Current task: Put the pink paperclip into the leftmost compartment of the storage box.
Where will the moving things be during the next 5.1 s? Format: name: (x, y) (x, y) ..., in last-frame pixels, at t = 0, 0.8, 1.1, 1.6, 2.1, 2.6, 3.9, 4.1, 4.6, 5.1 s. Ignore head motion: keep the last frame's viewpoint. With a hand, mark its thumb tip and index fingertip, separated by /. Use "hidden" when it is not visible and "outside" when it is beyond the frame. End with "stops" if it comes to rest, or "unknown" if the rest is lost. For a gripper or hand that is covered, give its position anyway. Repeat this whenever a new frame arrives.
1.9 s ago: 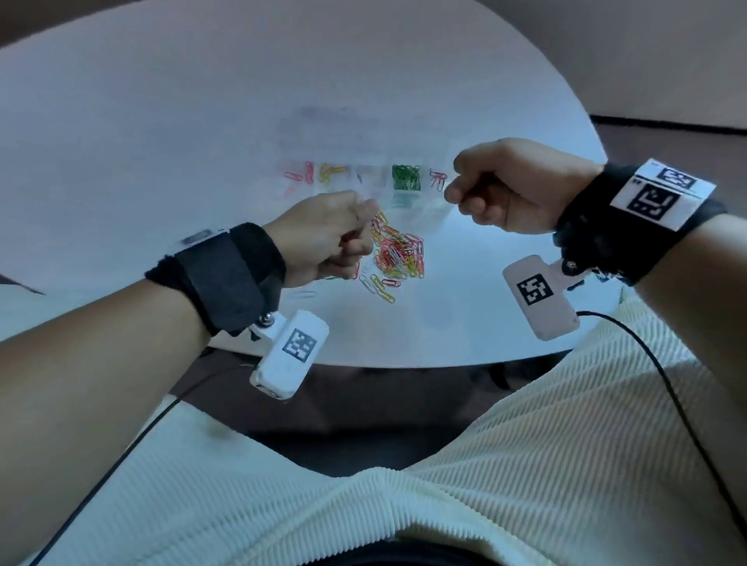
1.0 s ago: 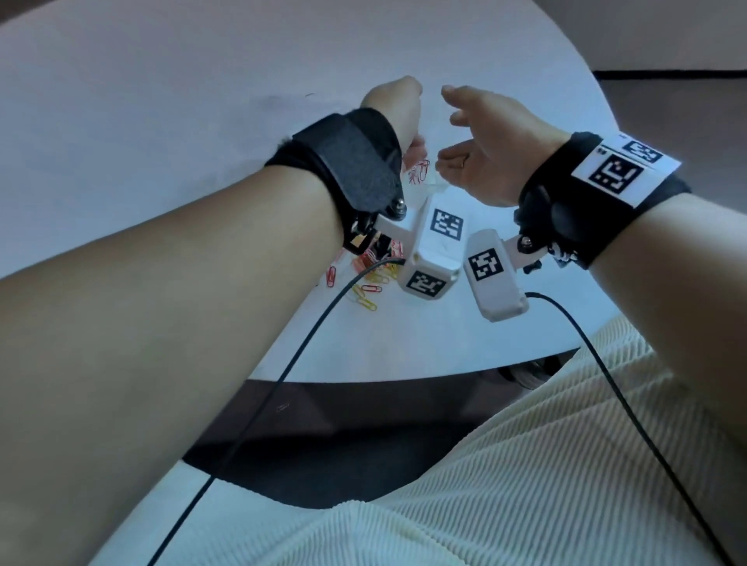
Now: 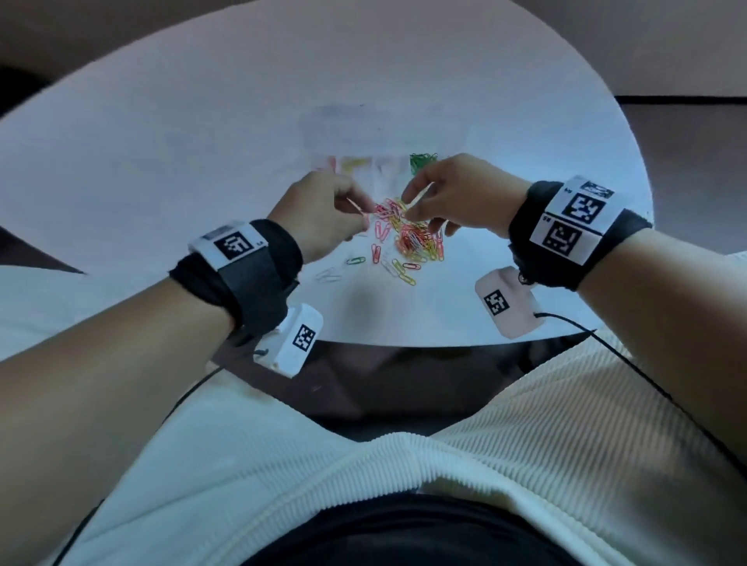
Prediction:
left hand: (364, 222)/(374, 213) (364, 285)/(399, 263) (377, 278)/(373, 276) (368, 283)/(373, 277) (359, 278)/(354, 274) (387, 260)/(388, 248) (387, 247)/(383, 239) (382, 255)/(383, 240) (382, 236)/(386, 230) (397, 260)/(393, 258)
right hand: (408, 213)/(406, 206) (411, 282)/(400, 279) (420, 290)/(427, 287) (415, 292)/(433, 284) (431, 251)/(431, 261) (442, 244)/(438, 245) (453, 228)/(472, 229) (442, 223)/(459, 231) (422, 241)/(438, 244) (432, 253)/(436, 253)

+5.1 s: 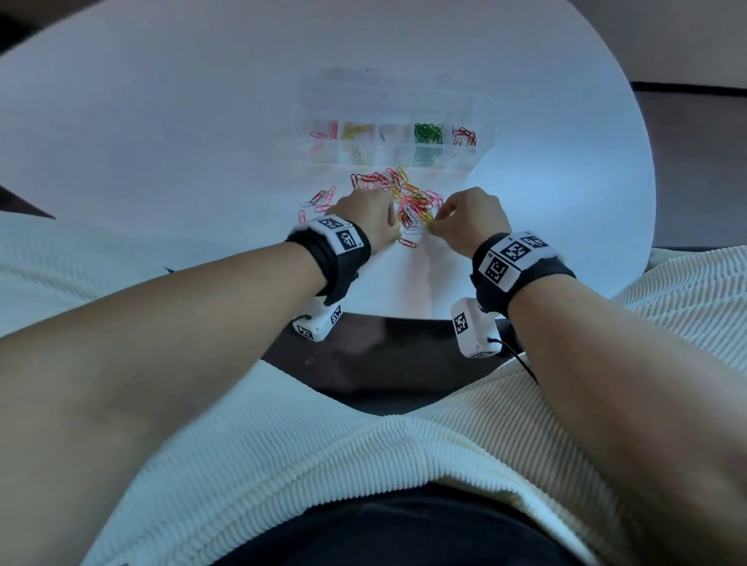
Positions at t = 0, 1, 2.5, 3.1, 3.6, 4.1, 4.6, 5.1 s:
bunch of yellow paperclips: hidden hidden hidden hidden (334, 125) (357, 132) stops
left hand: (396, 229)/(392, 228) (389, 227)/(387, 228) (370, 199)/(390, 202) (364, 87)/(333, 82) (344, 87)/(356, 89) (361, 73)/(373, 84) (300, 194)/(304, 190) (296, 213)/(306, 208)
right hand: (432, 225)/(436, 225) (428, 228)/(432, 227) (455, 187)/(457, 207) (408, 128)/(396, 113) (366, 122)/(363, 103) (421, 75)/(405, 73) (377, 215)/(381, 217) (380, 219)/(378, 208)

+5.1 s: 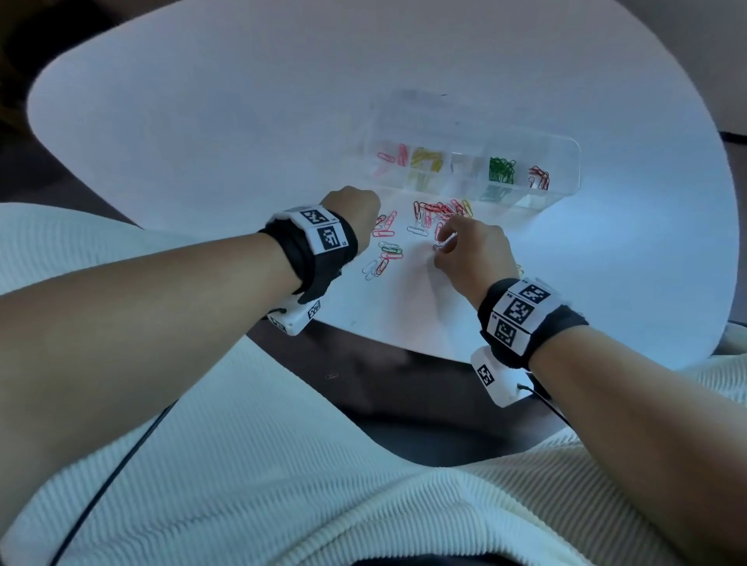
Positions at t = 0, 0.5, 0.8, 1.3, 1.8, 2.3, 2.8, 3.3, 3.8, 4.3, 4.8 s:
bunch of pink paperclips: hidden hidden hidden hidden hidden (393, 218) hidden hidden hidden hidden (365, 138)
left hand: (354, 236)/(364, 231) (372, 192)/(380, 206) (385, 194)/(384, 209) (391, 209)/(395, 204) (396, 212)/(398, 212) (393, 206)/(390, 198) (419, 188)/(404, 200) (390, 235)/(387, 222) (390, 216)/(383, 214) (384, 139)/(393, 122) (374, 97)/(378, 100)
right hand: (440, 253)/(438, 241) (472, 253)/(462, 236) (441, 224)/(441, 227) (437, 230)/(441, 233) (436, 240)/(441, 242) (434, 249)/(444, 258) (489, 226)/(503, 209) (439, 232)/(448, 229) (437, 242)/(441, 241) (476, 187)/(481, 173) (413, 108)/(411, 114)

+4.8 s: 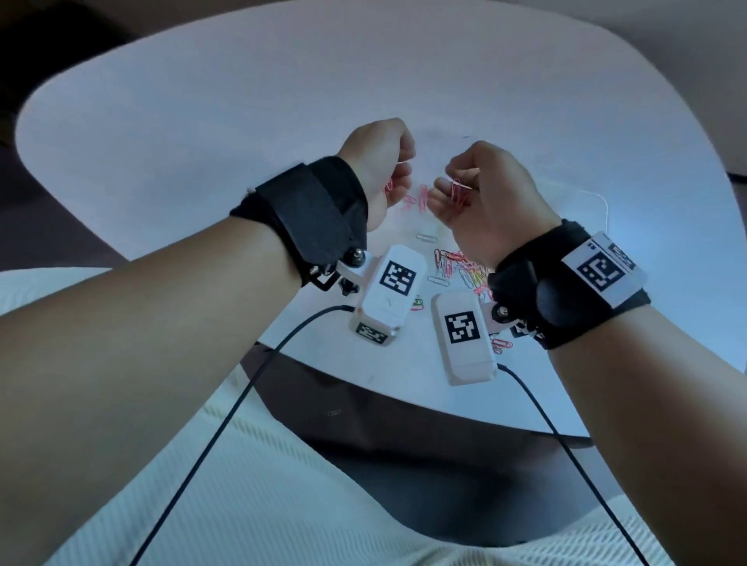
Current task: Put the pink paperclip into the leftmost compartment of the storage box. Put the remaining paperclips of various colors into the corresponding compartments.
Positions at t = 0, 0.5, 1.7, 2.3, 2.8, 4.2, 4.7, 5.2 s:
bunch of pink paperclips: (390, 186) (404, 183) (412, 196) stops
bunch of pink paperclips: (458, 193) (418, 200) hidden hidden hidden hidden hidden hidden
bunch of red paperclips: hidden hidden hidden (461, 285) hidden hidden (496, 301) hidden
left hand: (409, 154)/(412, 157) (433, 122)/(416, 145) (338, 229)/(348, 208) (408, 271)/(443, 248) (407, 262)/(408, 265) (423, 291)/(434, 291) (426, 273)/(440, 276) (424, 255)/(432, 278)
right hand: (449, 167)/(446, 172) (492, 145)/(462, 182) (493, 282)/(478, 266) (458, 288)/(444, 279) (450, 269)/(454, 261) (489, 292)/(486, 302) (482, 305)/(477, 291) (475, 315)/(486, 317)

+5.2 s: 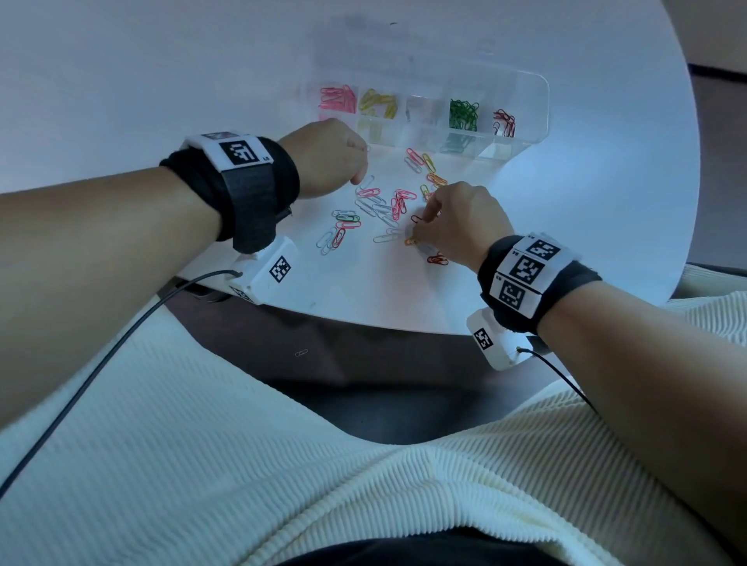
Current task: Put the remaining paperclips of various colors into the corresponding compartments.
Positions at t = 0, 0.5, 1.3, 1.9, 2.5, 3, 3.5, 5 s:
left hand: (349, 160)/(358, 184) (397, 216)/(414, 204) (387, 204)/(389, 198) (391, 202)/(391, 194) (356, 212)/(347, 204) (390, 163)/(389, 153) (522, 76)/(521, 73) (437, 205)/(440, 202)
right hand: (418, 227)/(429, 228) (533, 132)/(562, 133) (481, 196)/(485, 204) (477, 192)/(484, 201) (465, 206)/(473, 215) (533, 123)/(541, 102) (579, 77)/(546, 108) (458, 211)/(455, 213)

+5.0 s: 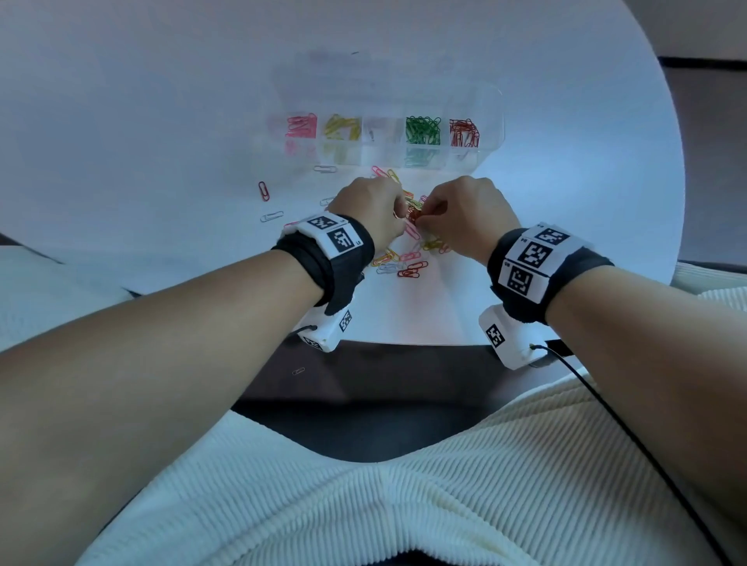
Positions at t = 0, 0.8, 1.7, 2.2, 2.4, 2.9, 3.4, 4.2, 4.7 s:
left hand: (401, 217)/(405, 215) (250, 177)/(245, 165) (273, 196)/(273, 188) (273, 205)/(288, 214) (315, 238)/(300, 242) (312, 278)/(301, 265) (292, 236)/(295, 232) (287, 269)/(294, 267) (282, 268)/(275, 262)
right hand: (422, 222)/(421, 224) (438, 209)/(428, 204) (420, 167)/(454, 185) (439, 201)/(418, 215) (422, 213)/(425, 217) (416, 228)/(421, 230) (414, 221)/(420, 227) (416, 203)/(430, 213) (416, 206)/(432, 208)

